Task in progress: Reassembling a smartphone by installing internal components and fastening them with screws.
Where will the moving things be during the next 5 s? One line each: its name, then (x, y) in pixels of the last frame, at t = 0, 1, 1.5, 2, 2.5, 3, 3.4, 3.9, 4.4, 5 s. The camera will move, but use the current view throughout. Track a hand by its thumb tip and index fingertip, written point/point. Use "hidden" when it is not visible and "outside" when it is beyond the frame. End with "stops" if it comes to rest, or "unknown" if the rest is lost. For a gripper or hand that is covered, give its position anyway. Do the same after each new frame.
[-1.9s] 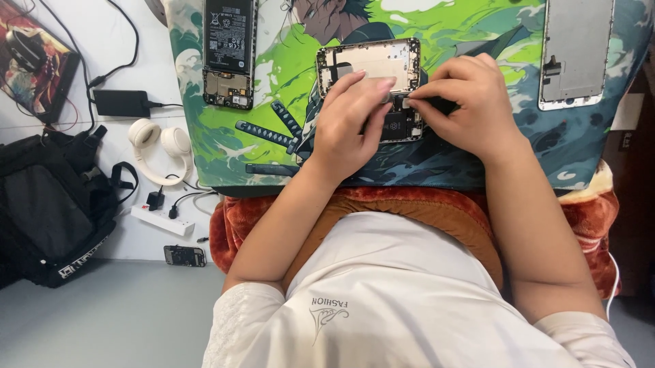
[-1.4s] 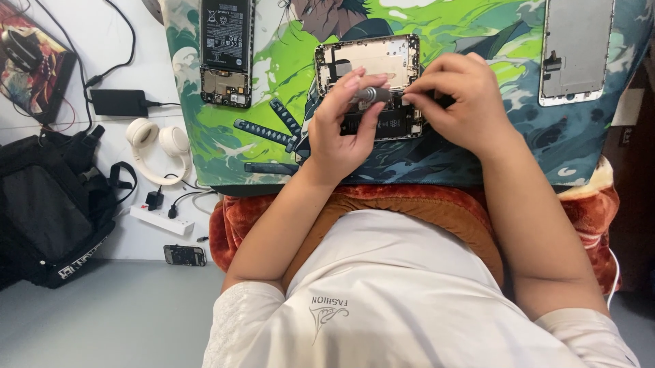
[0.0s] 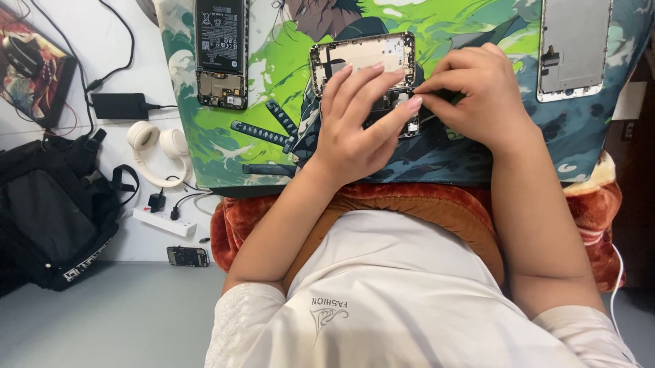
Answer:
gray precision screwdriver: (401, 100) (399, 105) (402, 103) (407, 109) (412, 114) (417, 120) (419, 110) (414, 105) (399, 105) (411, 113)
left hand: (398, 117)/(416, 103) (400, 115)/(397, 98) (404, 113)/(396, 98) (410, 115)/(414, 103) (409, 114)/(418, 102) (408, 134)/(442, 123) (393, 131)/(434, 114) (406, 111)/(415, 99) (396, 116)/(384, 103) (407, 120)/(412, 105)
right hand: (418, 89)/(419, 92) (436, 79)/(436, 79) (408, 109)/(415, 107) (434, 84)/(437, 84) (419, 93)/(428, 95) (426, 90)/(429, 96) (419, 93)/(429, 96) (421, 93)/(428, 93) (419, 100)/(426, 98) (418, 101)/(427, 101)

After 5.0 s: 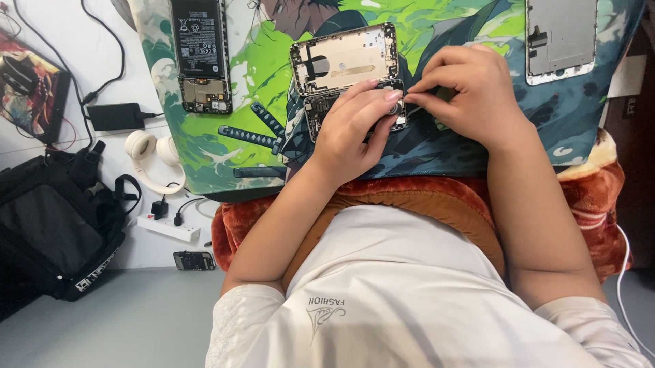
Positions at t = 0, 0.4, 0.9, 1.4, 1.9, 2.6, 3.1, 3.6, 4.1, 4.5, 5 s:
gray precision screwdriver: (394, 107) (407, 128) (400, 112) hidden hidden (403, 118) (382, 102) (393, 108) (403, 117) (385, 105) (384, 100)
left hand: (391, 114)/(393, 99) (392, 146)/(429, 139) (374, 139)/(415, 120) (388, 117)/(393, 105) (393, 116)/(400, 99) (385, 134)/(418, 126) (384, 110)/(372, 90) (392, 115)/(393, 99) (381, 133)/(420, 126) (384, 113)/(382, 99) (386, 112)/(375, 92)
right hand: (404, 94)/(413, 93) (403, 94)/(414, 94) (402, 96)/(414, 96) (405, 94)/(415, 94) (406, 93)/(415, 94) (401, 96)/(413, 96) (403, 98)/(413, 96) (403, 94)/(413, 95) (402, 95)/(415, 97) (403, 96)/(412, 94) (394, 106)/(403, 102)

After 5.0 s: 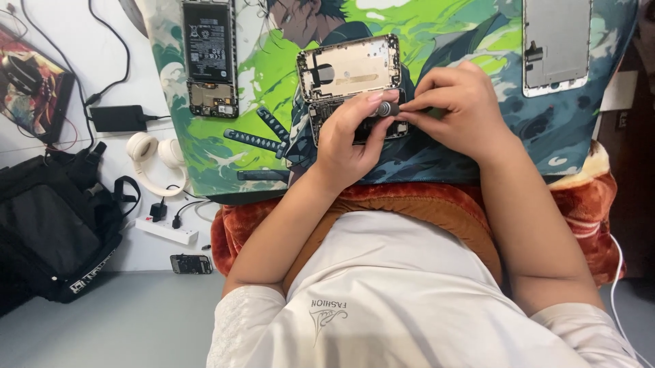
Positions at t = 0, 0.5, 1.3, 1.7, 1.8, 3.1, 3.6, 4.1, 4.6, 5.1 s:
gray precision screwdriver: (388, 108) (378, 109) (369, 113) (377, 113) (376, 111) (388, 112) (390, 115) (388, 116) stops
left hand: (390, 120)/(380, 100) (385, 115)/(368, 95) (378, 118)/(355, 106) (392, 120)/(379, 103) (390, 117)/(375, 99) (391, 120)/(390, 103) (391, 122)/(390, 108) (391, 123)/(389, 107) stops
right hand: (396, 114)/(405, 111) (397, 102)/(401, 106) (391, 104)/(394, 109) (417, 79)/(418, 88) (414, 83)/(415, 88) (402, 102)/(418, 104) (419, 88)/(436, 99) (433, 82)/(443, 89) (408, 99)/(424, 101) (408, 90)/(417, 95)

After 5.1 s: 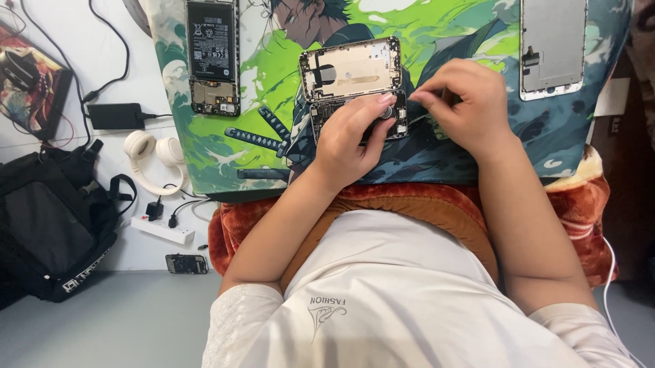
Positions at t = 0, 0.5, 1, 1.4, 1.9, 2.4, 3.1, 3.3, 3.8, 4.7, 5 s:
gray precision screwdriver: (386, 111) (381, 109) (382, 109) (388, 109) (404, 122) (400, 118) hidden hidden hidden (395, 113) (393, 113)
left hand: (390, 120)/(388, 102) (386, 119)/(376, 100) (388, 118)/(378, 99) (391, 120)/(388, 98) (388, 139)/(422, 126) (374, 137)/(412, 115) (393, 122)/(396, 109) (393, 119)/(396, 106) (378, 136)/(414, 116) (391, 120)/(399, 100) (391, 120)/(401, 103)
right hand: (408, 90)/(417, 95) (409, 92)/(417, 93) (406, 98)/(420, 97) (402, 102)/(416, 105) (408, 97)/(422, 104) (404, 102)/(417, 105) (401, 102)/(414, 103) (401, 104)/(413, 104) (414, 96)/(419, 106) (401, 103)/(415, 106) (401, 102)/(416, 106)

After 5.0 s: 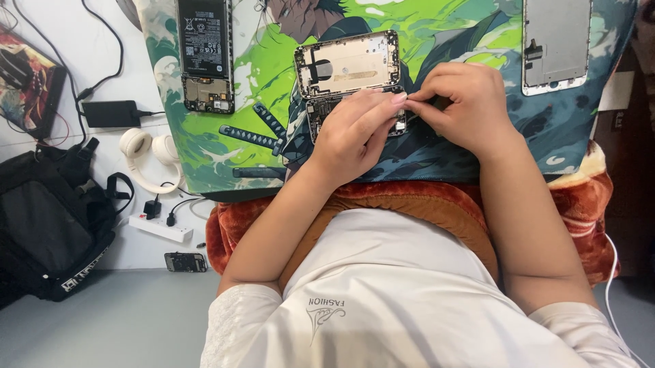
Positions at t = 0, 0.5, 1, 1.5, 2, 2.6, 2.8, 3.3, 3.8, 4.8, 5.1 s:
gray precision screwdriver: (392, 110) (389, 109) (387, 108) (379, 110) (384, 112) (381, 114) (384, 115) (391, 122) (394, 122) (400, 125) (389, 119)
left hand: (390, 117)/(400, 100) (391, 117)/(400, 102) (388, 117)/(387, 98) (382, 122)/(362, 107) (397, 119)/(381, 102) (392, 119)/(377, 104) (394, 121)/(381, 107) (391, 129)/(396, 112) (393, 126)/(399, 109) (383, 139)/(412, 129) (390, 124)/(400, 114)
right hand: (400, 98)/(415, 102) (402, 97)/(416, 102) (401, 105)/(414, 102) (394, 111)/(404, 108) (394, 105)/(400, 110) (394, 104)/(400, 110) (392, 106)/(399, 112) (409, 88)/(411, 94) (405, 95)/(415, 100) stops

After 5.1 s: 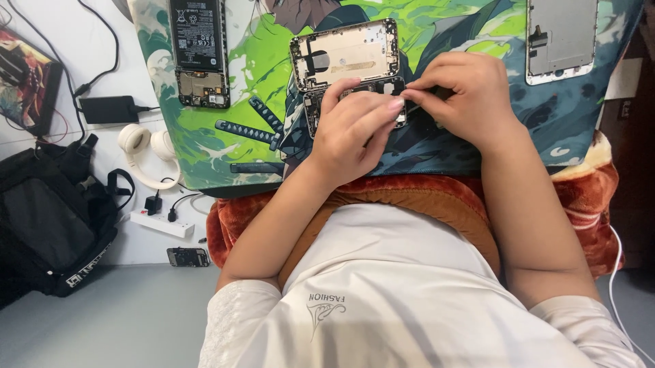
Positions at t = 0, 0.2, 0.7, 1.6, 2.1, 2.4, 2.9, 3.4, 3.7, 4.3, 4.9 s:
gray precision screwdriver: (387, 111) (379, 107) (390, 112) (383, 102) (391, 120) (393, 119) (404, 140) (401, 131) (398, 127) (379, 107) (387, 102)
left hand: (389, 116)/(398, 106) (382, 114)/(374, 100) (390, 118)/(393, 101) (386, 110)/(372, 96) (394, 126)/(393, 112) (393, 124)/(396, 111) (400, 157)/(419, 150) (383, 153)/(416, 141) (390, 148)/(422, 134) (380, 118)/(372, 93) (392, 115)/(378, 90)
right hand: (401, 87)/(413, 91) (401, 93)/(410, 89) (401, 90)/(412, 90) (394, 105)/(404, 100) (400, 90)/(415, 90) (400, 93)/(415, 92) (406, 88)/(413, 89) (407, 88)/(413, 92) (406, 88)/(413, 91) (400, 94)/(414, 94) (394, 111)/(414, 109)

